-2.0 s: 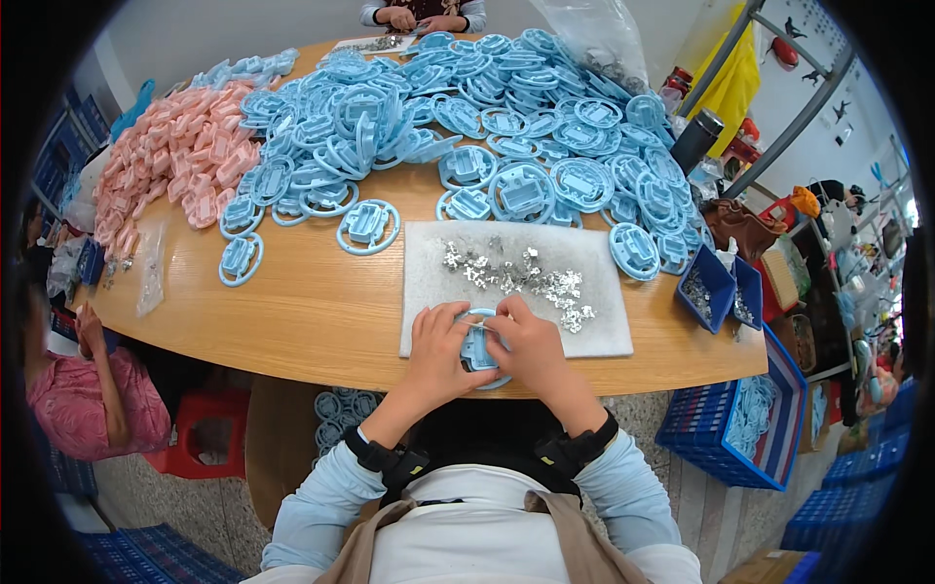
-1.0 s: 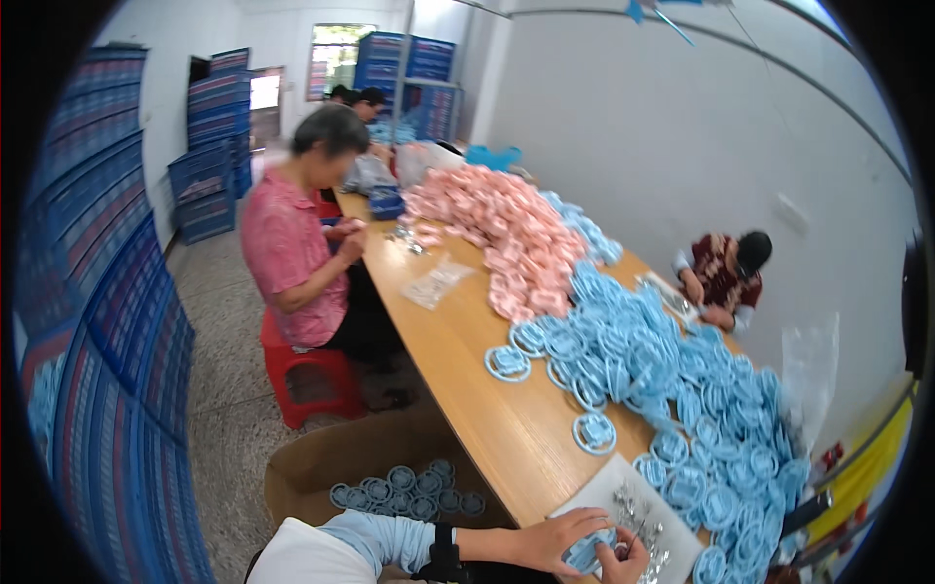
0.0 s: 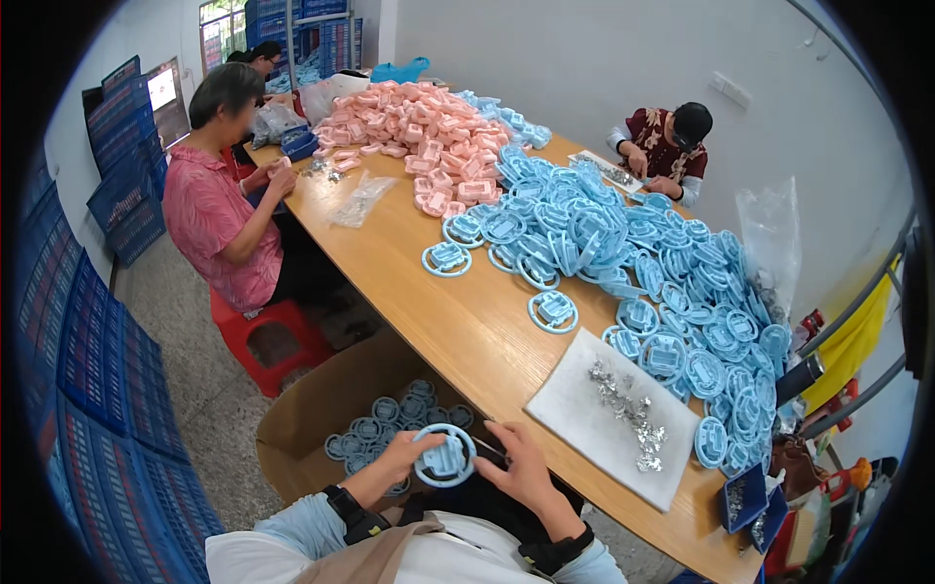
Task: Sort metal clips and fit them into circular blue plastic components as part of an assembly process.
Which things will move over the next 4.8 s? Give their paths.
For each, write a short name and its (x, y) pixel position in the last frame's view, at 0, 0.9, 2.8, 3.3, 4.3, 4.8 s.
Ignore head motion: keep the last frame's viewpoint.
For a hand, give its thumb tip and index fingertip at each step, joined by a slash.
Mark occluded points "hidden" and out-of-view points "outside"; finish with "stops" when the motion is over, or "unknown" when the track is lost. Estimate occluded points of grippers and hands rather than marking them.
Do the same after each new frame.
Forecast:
blue plastic ring component: hidden hidden (587, 283) (576, 300) (552, 279) (541, 281)
metal tweezers: (489, 448) (544, 471) (547, 468) (543, 470) (546, 472) (535, 470)
left hand: (440, 440)/(445, 443) (484, 275)/(496, 239) (490, 315)/(520, 282) (571, 323)/(592, 296) (571, 267)/(571, 243) (531, 250)/(517, 238)
right hand: (480, 459)/(491, 428) (547, 468)/(551, 449) (555, 464)/(556, 451) (554, 467)/(553, 451) (553, 470)/(554, 450) (539, 473)/(542, 454)

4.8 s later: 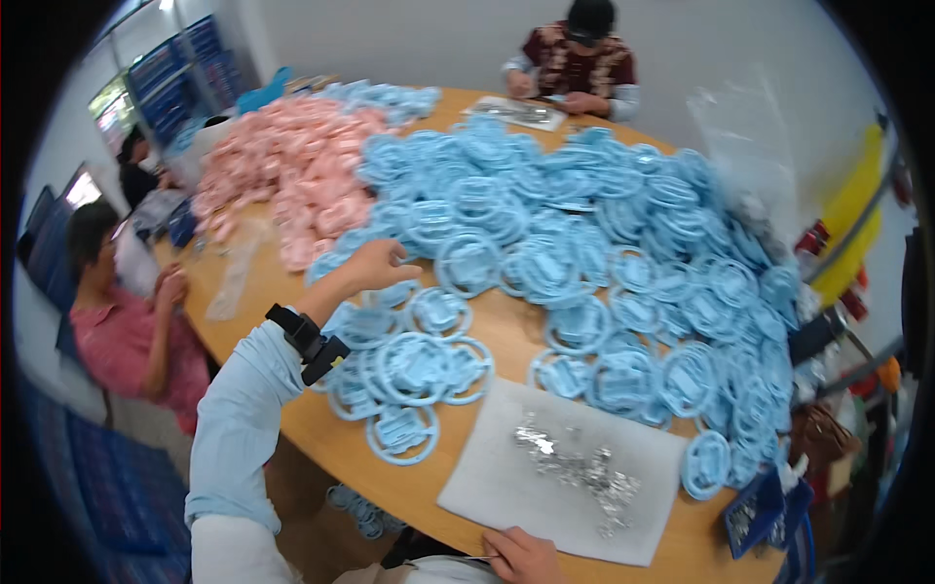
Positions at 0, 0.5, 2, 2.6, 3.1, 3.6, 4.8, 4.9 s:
blue plastic ring component: hidden hidden (543, 495) (553, 515) (549, 529) (555, 534) (507, 518) (511, 521)
metal tweezers: (479, 556) hidden hidden hidden hidden hidden (496, 543) (497, 547)
left hand: (416, 276)/(402, 259) (440, 206)/(432, 197) (438, 474)/(452, 443) (388, 392)/(386, 370) (313, 375)/(312, 364) (213, 403)/(171, 373) (369, 466)/(369, 454) (385, 473)/(385, 460)
right hand: (487, 556)/(483, 539) (479, 525)/(488, 526) (565, 494)/(556, 469) (564, 517)/(573, 491) (555, 537)/(568, 511) (571, 541)/(567, 525) (519, 538)/(508, 515) (513, 542)/(505, 519)

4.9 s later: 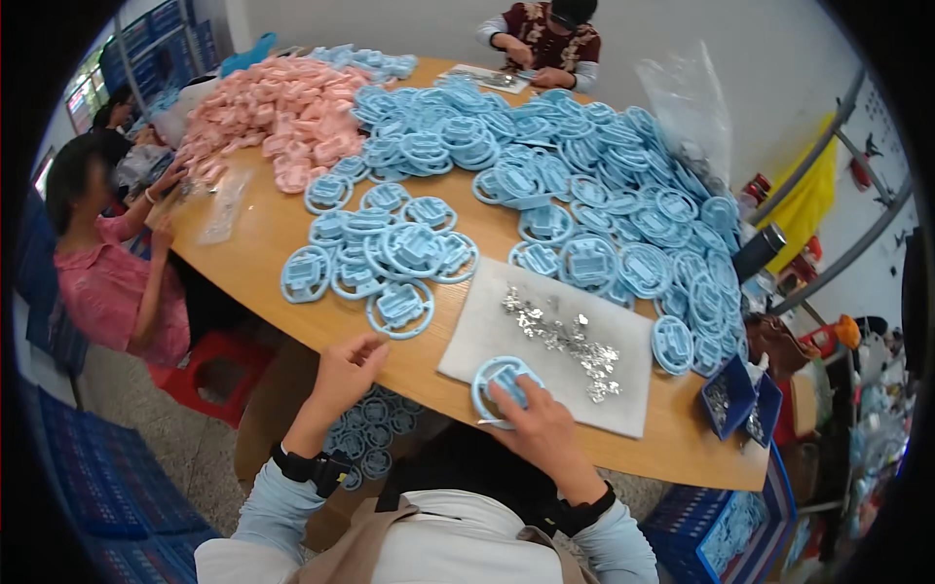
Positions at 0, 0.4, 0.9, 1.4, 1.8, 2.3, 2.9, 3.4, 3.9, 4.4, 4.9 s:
blue plastic ring component: (505, 391) (509, 396) (513, 398) (506, 380) (506, 380) (507, 389) (505, 387) (505, 389) (507, 389) (487, 421) (484, 445)
metal tweezers: (494, 422) (562, 423) (571, 358) (547, 315) (517, 283) (552, 377) (524, 372) (511, 382) (538, 370) (541, 396) (545, 386)
left hand: (383, 350)/(382, 340) (482, 433)/(510, 377) (519, 425)/(530, 385) (498, 404)/(524, 363) (501, 405)/(506, 349) (500, 413)/(508, 358) (503, 413)/(508, 349) (499, 412)/(509, 371) (504, 411)/(515, 363) (495, 415)/(498, 382) (481, 435)/(486, 431)
right hand: (508, 420)/(501, 386) (548, 417)/(558, 394) (562, 356)/(565, 350) (541, 317)/(541, 311) (517, 298)/(522, 298) (551, 380)/(553, 368) (524, 381)/(520, 366) (519, 388)/(523, 379) (526, 378)/(538, 363) (507, 411)/(513, 387) (498, 433)/(503, 403)

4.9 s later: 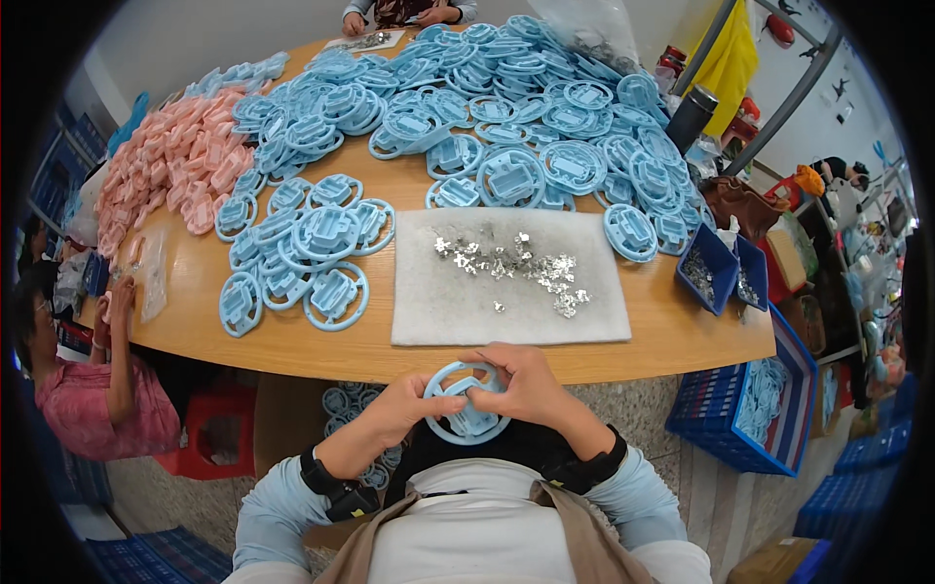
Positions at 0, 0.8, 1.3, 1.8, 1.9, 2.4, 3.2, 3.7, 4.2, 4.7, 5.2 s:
blue plastic ring component: (467, 401) (465, 338) (471, 340) (467, 341) (467, 340) (466, 349) (467, 327) (470, 343) stops
metal tweezers: (507, 318) (509, 299) (467, 326) (486, 317) (489, 315) (509, 306) (553, 281) (527, 301) (527, 298) (470, 326) (468, 344)
left hand: (459, 393)/(465, 386) (458, 376)/(449, 324) (483, 366)/(464, 310) (479, 364)/(462, 311) (478, 364)/(462, 311) (476, 363)/(456, 322) (470, 315)/(458, 297) (478, 371)/(471, 314) (478, 371)/(466, 313) (481, 368)/(466, 310) (472, 368)/(463, 319)
right hand: (476, 385)/(469, 351) (497, 320)/(496, 309) (483, 331)/(478, 320) (480, 343)/(478, 326) (479, 347)/(476, 327) (481, 341)/(482, 308) (551, 289)/(550, 278) (535, 298)/(534, 296) (514, 304)/(524, 301) (476, 325)/(475, 314) (477, 339)/(471, 317)

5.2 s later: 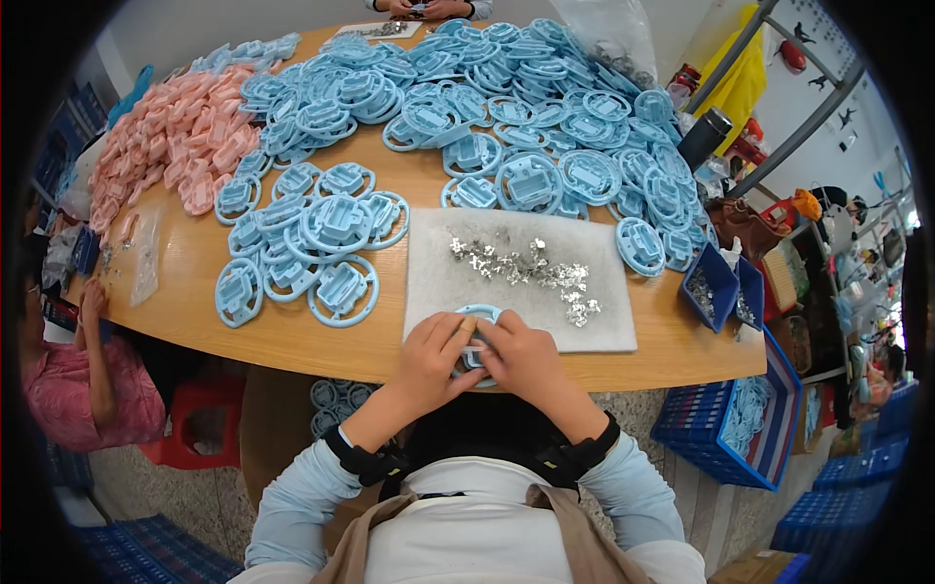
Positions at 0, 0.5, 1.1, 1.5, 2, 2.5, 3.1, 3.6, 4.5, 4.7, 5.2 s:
blue plastic ring component: (475, 345) (482, 336) (482, 335) (480, 345) (408, 389) hidden hidden hidden hidden hidden hidden
blue plastic ring component: (342, 289) (342, 289) (342, 289) (342, 289) (342, 289) (350, 312) (365, 400) (468, 333) stops
metal tweezers: (478, 347) hidden hidden hidden hidden hidden hidden (511, 280) (490, 305) (480, 303) (476, 299)
left hand: (479, 372)/(474, 322) (486, 359)/(472, 308) (482, 354)/(472, 308) (489, 372)/(467, 316) (384, 378)/(397, 371) (302, 416)/(299, 407) (353, 396)/(350, 375) (474, 335)/(459, 293) (464, 304)/(463, 298) (463, 313)/(463, 302) (471, 347)/(467, 306)
right hand: (486, 343)/(482, 321) (503, 361)/(490, 328) (492, 358)/(486, 324) (512, 329)/(511, 302) (436, 373)/(420, 348) (356, 378)/(368, 348) (481, 269)/(485, 267) (508, 288)/(506, 279) (483, 313)/(484, 300) (481, 315)/(480, 303) (478, 309)/(479, 309)

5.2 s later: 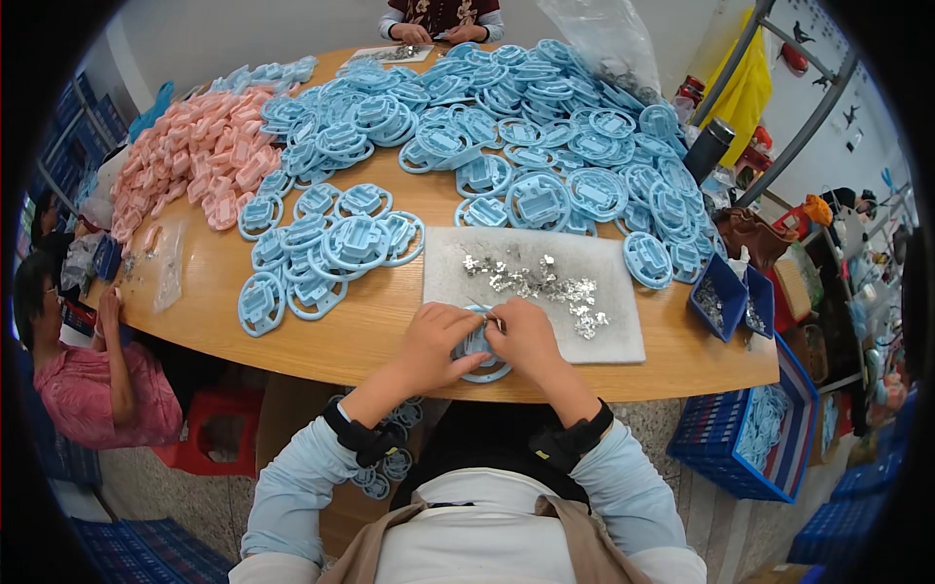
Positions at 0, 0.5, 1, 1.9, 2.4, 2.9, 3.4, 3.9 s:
blue plastic ring component: (479, 345) (484, 343) (482, 369) (466, 338) (474, 353) (491, 350) (482, 354) (481, 352)
metal tweezers: (488, 314) (506, 320) (527, 327) (553, 292) (540, 328) (542, 334) (481, 320) (470, 347)
left hand: (483, 359)/(478, 320) (496, 367)/(483, 315) (473, 356)/(477, 345) (462, 360)/(482, 359) (463, 382)/(477, 325) (492, 381)/(481, 318) (487, 372)/(471, 327) (485, 378)/(476, 326)
right hand: (489, 323)/(491, 324) (505, 342)/(520, 308) (493, 354)/(493, 336) (554, 297)/(560, 299) (541, 327)/(540, 323) (528, 338)/(537, 338) (487, 330)/(489, 323) (490, 346)/(491, 336)

